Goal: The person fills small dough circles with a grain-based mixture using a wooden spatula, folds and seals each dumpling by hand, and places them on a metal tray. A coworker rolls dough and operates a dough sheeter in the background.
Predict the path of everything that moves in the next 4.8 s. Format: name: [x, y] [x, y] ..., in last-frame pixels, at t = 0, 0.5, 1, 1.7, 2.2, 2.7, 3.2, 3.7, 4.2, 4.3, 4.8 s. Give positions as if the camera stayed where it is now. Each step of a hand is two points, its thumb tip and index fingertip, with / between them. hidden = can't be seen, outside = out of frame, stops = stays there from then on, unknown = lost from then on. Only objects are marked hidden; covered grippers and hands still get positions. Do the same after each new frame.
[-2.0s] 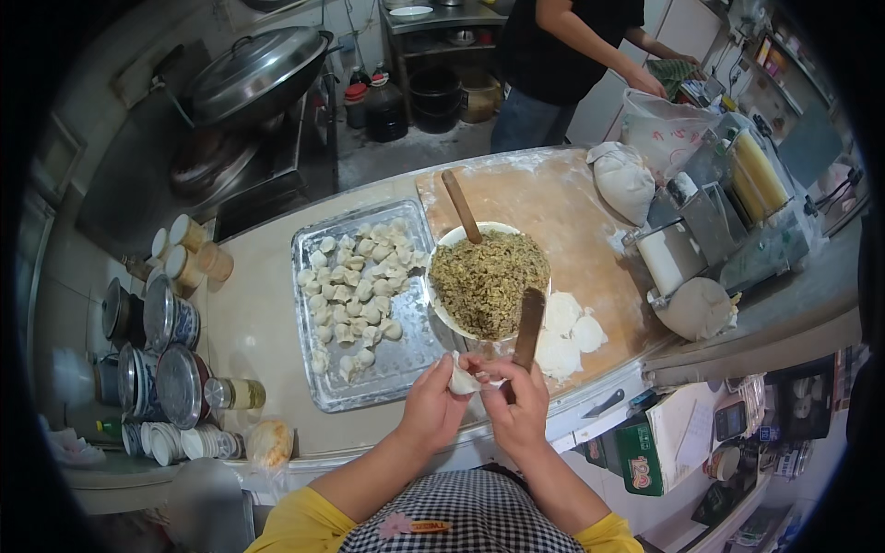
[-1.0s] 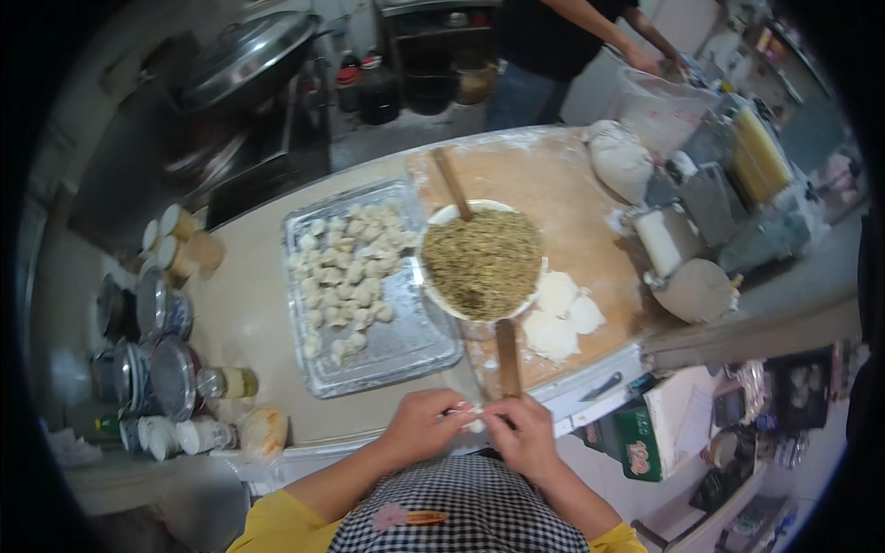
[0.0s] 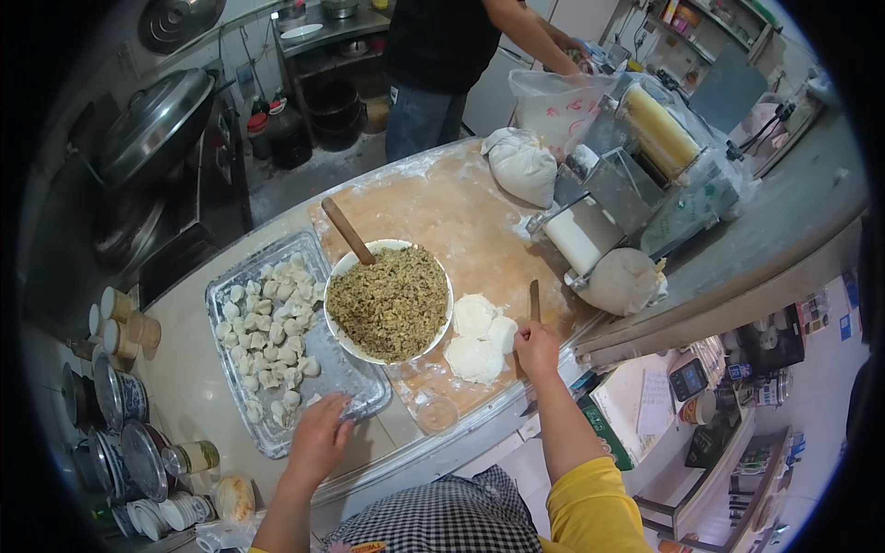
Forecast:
wooden spatula with dark handle: [535, 307] [478, 337] [485, 321] [503, 384] [470, 432] [457, 428] [394, 428] [361, 351] [367, 346] [365, 355] [362, 360]
dough wrapper / dumpling: [503, 333] [444, 391] [462, 408] [349, 426] [341, 433] [371, 415] [382, 401] [356, 384] [352, 351] stops
left hand: [348, 426]/[346, 401] [436, 379]/[453, 370] [447, 393]/[459, 387] [335, 406]/[347, 400] [325, 411]/[345, 409] [341, 390]/[380, 388] [362, 379]/[388, 370] [347, 366]/[364, 364] [335, 324]/[360, 320] [333, 318]/[364, 313] [326, 322]/[356, 314]
right hand: [521, 333]/[526, 331] [467, 375]/[469, 373] [474, 368]/[473, 366] [505, 408]/[510, 364] [489, 456]/[480, 437] [474, 449]/[462, 430] [427, 457]/[413, 437] [391, 386]/[373, 358] [384, 367]/[370, 344] [386, 380]/[372, 354] [387, 399]/[374, 367]

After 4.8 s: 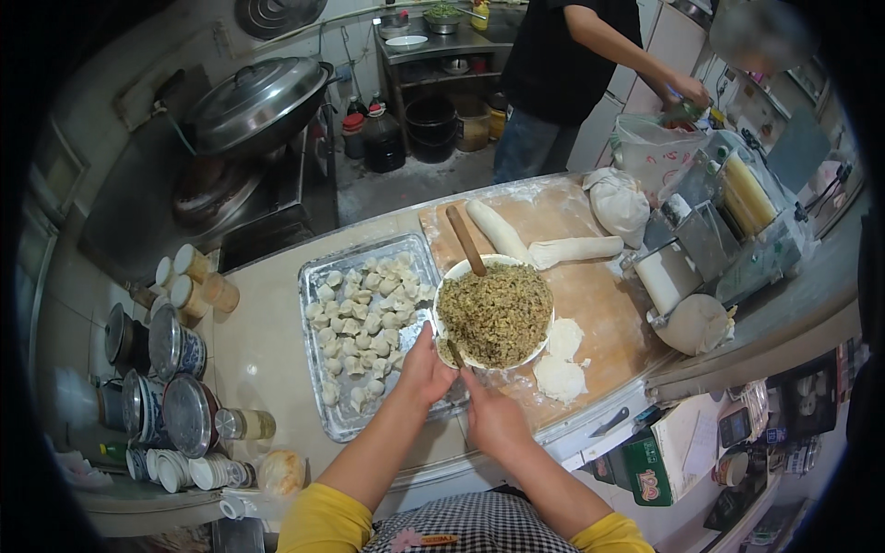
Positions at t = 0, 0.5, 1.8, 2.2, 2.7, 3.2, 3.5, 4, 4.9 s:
wooden spatula with dark handle: [459, 361] [443, 378] [505, 388] [557, 378] [504, 368] [543, 364] [545, 358] [529, 404] [594, 362]
dough wrapper / dumpling: [448, 351] [434, 368] [472, 388] [489, 413] [497, 412] [477, 408] [496, 411] [499, 466] [369, 408]
left hand: [429, 321]/[457, 318] [401, 349]/[433, 348] [452, 367]/[478, 362] [493, 412]/[498, 394] [492, 407]/[510, 408] [456, 387]/[485, 383] [483, 406]/[493, 398] [493, 462]/[491, 455] [343, 392]/[342, 385]
right hand: [475, 401]/[470, 370] [469, 418]/[455, 390] [497, 416]/[490, 400] [505, 413]/[509, 409] [500, 411]/[490, 400] [501, 408]/[500, 400] [507, 415]/[511, 410] [508, 461]/[511, 455] [574, 388]/[570, 383]

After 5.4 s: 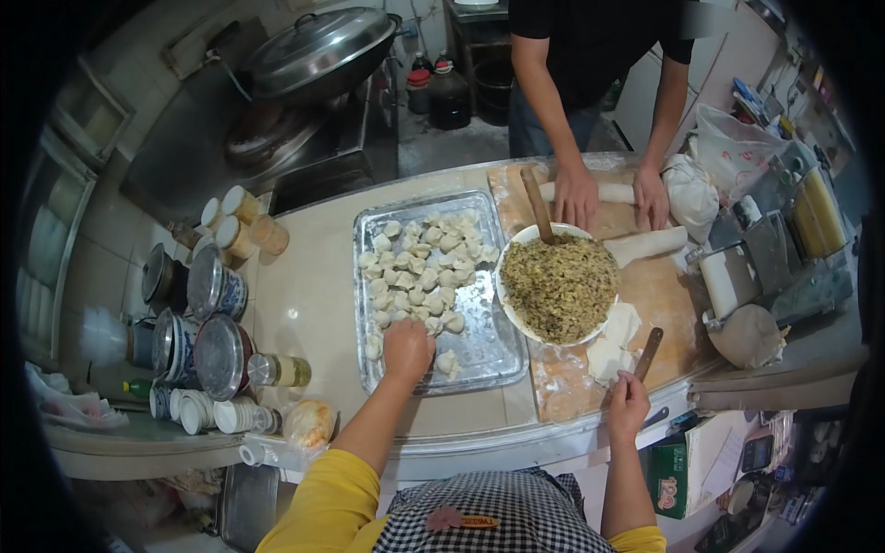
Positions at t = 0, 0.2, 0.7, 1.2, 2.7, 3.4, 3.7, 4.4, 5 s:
wooden spatula with dark handle: [644, 359] [639, 365] [525, 351] [517, 371] [642, 347] [663, 354] [623, 354] [528, 342] [513, 331]
dough wrapper / dumpling: hidden hidden hidden hidden [610, 358] [589, 368] [504, 375] [508, 331] [505, 315]
left hand: [431, 338]/[421, 332] [440, 342]/[436, 340] [489, 412]/[489, 407] [468, 406]/[467, 387] [604, 342]/[616, 348] [581, 353]/[601, 351] [507, 374]/[516, 362] [506, 325]/[515, 318] [497, 283]/[526, 284]
right hand: [625, 379]/[623, 374] [607, 395]/[604, 389] [504, 416]/[508, 407] [509, 420]/[506, 405] [604, 381]/[610, 370] [640, 384]/[643, 369] [619, 395]/[626, 366] [534, 368]/[536, 341] [525, 367]/[521, 344]

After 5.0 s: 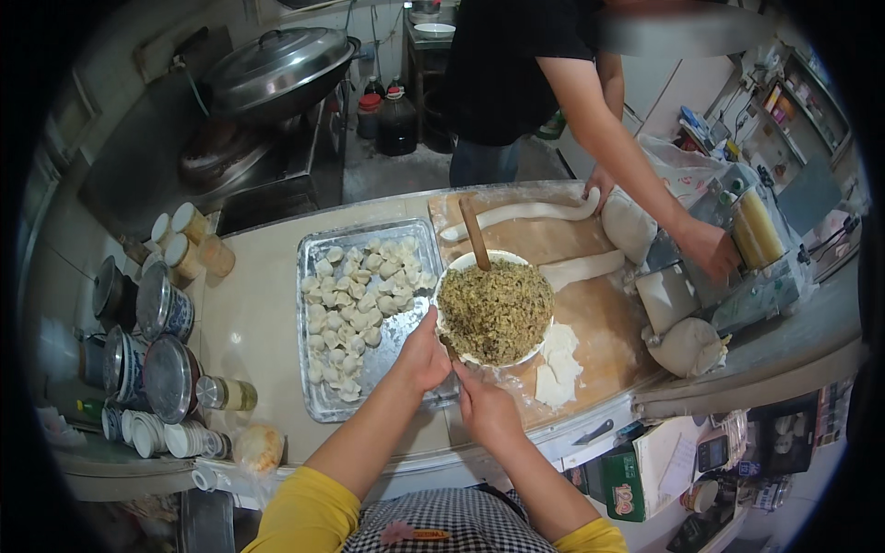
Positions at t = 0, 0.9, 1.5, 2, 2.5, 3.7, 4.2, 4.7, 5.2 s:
wooden spatula with dark handle: [452, 354] [455, 350] [434, 374] [462, 373] [536, 377] [538, 364] [514, 408] [497, 438] [539, 403]
dough wrapper / dumpling: [444, 339] [446, 345] [428, 361] [436, 365] [474, 407] [478, 407] [479, 466] [469, 491] [434, 440]
left hand: [435, 308]/[464, 308] [427, 314]/[462, 320] [389, 337]/[430, 339] [404, 339]/[447, 341] [473, 405]/[479, 389] [462, 398]/[476, 395] [471, 461]/[470, 461] [462, 482]/[458, 478] [428, 443]/[422, 431]
right hand: [466, 388]/[461, 366] [469, 389]/[464, 364] [454, 417]/[445, 385] [472, 420]/[460, 396] [487, 404]/[490, 397] [488, 413]/[493, 408] [484, 462]/[488, 457] [477, 484]/[479, 478] [549, 436]/[541, 408]

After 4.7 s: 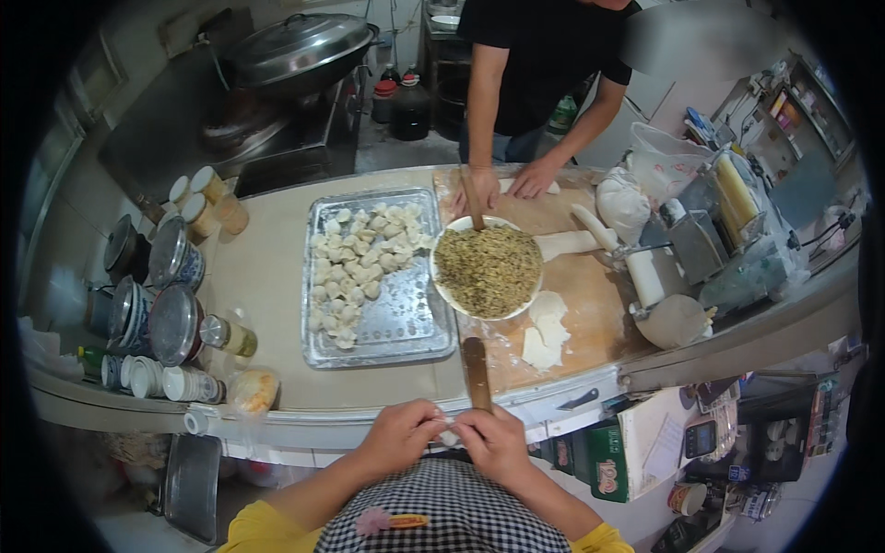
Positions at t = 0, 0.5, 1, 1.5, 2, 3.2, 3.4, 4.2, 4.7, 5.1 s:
wooden spatula with dark handle: [477, 377] [522, 361] [540, 356] [518, 363] stops
dough wrapper / dumpling: [448, 434] [419, 384] hidden hidden hidden hidden hidden hidden hidden hidden
round metal bottle lid: [213, 330] [213, 330] [213, 330] [229, 330] [210, 336] [199, 333] [204, 335] [271, 316] [263, 320] [263, 320]
left hand: [442, 425]/[438, 422] [413, 386]/[408, 375] [271, 369]/[254, 364] [260, 334]/[232, 332] [255, 338]/[237, 326] [261, 348]/[236, 333] [262, 348]/[237, 331] [255, 353]/[226, 334] [235, 375]/[248, 385] [289, 392]/[304, 393]
right hand: [455, 426]/[458, 421] [532, 394]/[525, 364] [555, 373]/[553, 356] [320, 398]/[301, 376] [236, 345]/[228, 321] [229, 347]/[209, 330] [232, 343]/[215, 337] [279, 331]/[276, 300] [264, 349]/[253, 327] [302, 388]/[291, 376]

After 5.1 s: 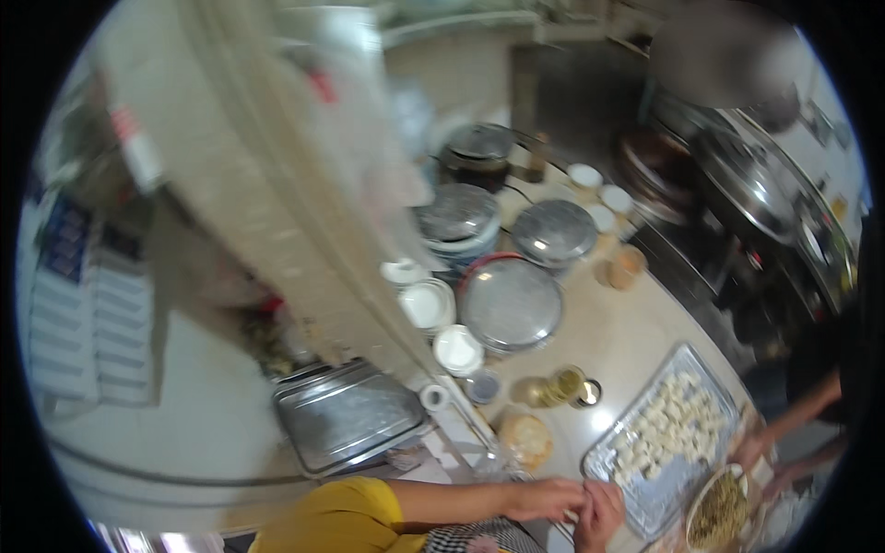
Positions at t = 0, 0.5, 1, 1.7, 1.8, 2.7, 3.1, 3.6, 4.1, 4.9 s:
glass tea bottle with yellowish liquid: [559, 388] [559, 388] [559, 388] [559, 388] [559, 388] [559, 388] [557, 386] [580, 391] [584, 391] [581, 384]
clear plastic cup: hidden hidden hidden hidden hidden [345, 445] [490, 422] [537, 396] [546, 395] [548, 392]
left hand: [580, 494]/[588, 504] [276, 318]/[280, 303] [200, 228]/[181, 232] [209, 225]/[185, 227] [206, 225]/[182, 226] [365, 442]/[315, 406] [501, 446]/[498, 397] [543, 414]/[535, 353] [552, 415]/[544, 354] [554, 415]/[545, 353]
right hand: [585, 494]/[589, 480] [599, 510]/[598, 498] [573, 513]/[577, 501] [555, 507]/[555, 494] [554, 508]/[554, 495] [552, 418]/[581, 387] [536, 394]/[566, 369] [573, 413]/[587, 369] [596, 410]/[593, 367] [600, 399]/[592, 359]

